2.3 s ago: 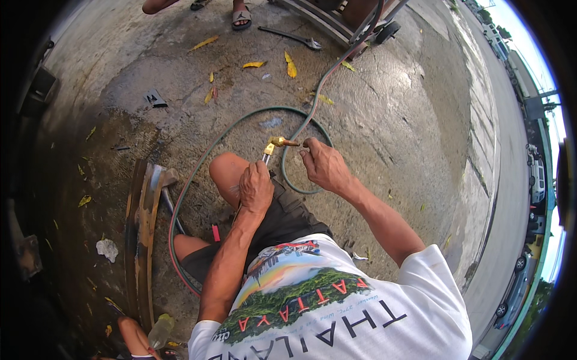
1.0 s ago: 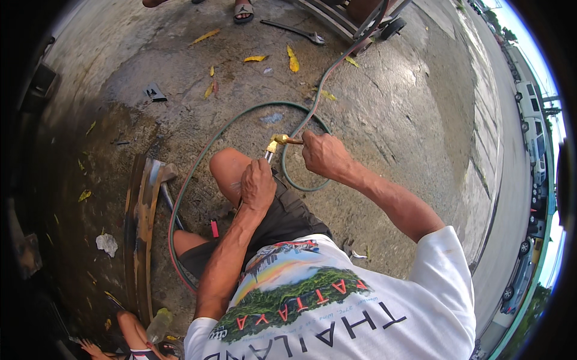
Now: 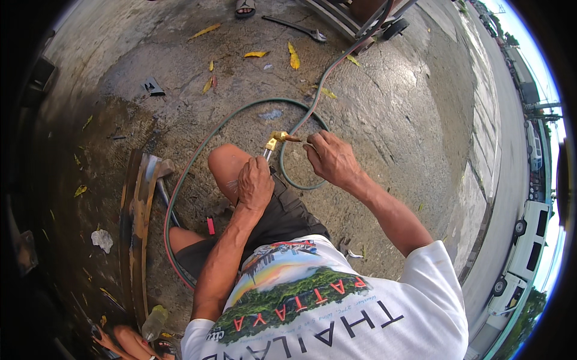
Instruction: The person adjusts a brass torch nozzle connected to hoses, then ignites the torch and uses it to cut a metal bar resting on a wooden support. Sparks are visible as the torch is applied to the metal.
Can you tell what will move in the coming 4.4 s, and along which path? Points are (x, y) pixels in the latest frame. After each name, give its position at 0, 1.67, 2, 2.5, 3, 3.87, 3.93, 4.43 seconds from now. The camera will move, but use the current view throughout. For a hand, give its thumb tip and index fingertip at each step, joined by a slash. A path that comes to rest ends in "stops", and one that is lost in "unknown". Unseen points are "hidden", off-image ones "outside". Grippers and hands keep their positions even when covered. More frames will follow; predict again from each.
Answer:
right hand: (311, 150)/(312, 144) (304, 150)/(306, 148) (302, 146)/(304, 144) (299, 147)/(304, 146) (301, 142)/(306, 146) stops

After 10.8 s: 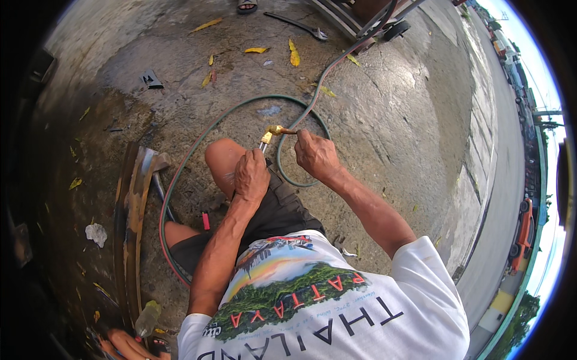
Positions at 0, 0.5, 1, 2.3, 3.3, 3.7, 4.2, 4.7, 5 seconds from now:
right hand: (297, 144)/(303, 140) (305, 127)/(303, 134) (305, 139)/(310, 132) (304, 133)/(302, 131) (298, 133)/(300, 131) (299, 129)/(300, 132) stops

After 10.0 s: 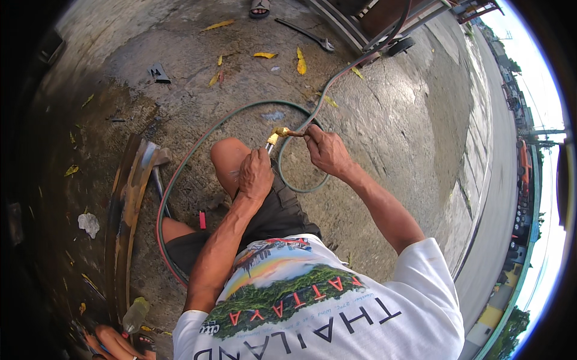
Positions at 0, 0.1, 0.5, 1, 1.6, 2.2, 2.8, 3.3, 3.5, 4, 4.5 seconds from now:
right hand: (308, 140)/(311, 137) (308, 140)/(311, 138) (312, 140)/(314, 136) (314, 139)/(313, 140) (307, 142)/(305, 146) (312, 145)/(315, 145) (315, 143)/(316, 143) (321, 141)/(319, 143) (318, 141)/(314, 139) (311, 140)/(308, 140) (310, 139)/(307, 138)

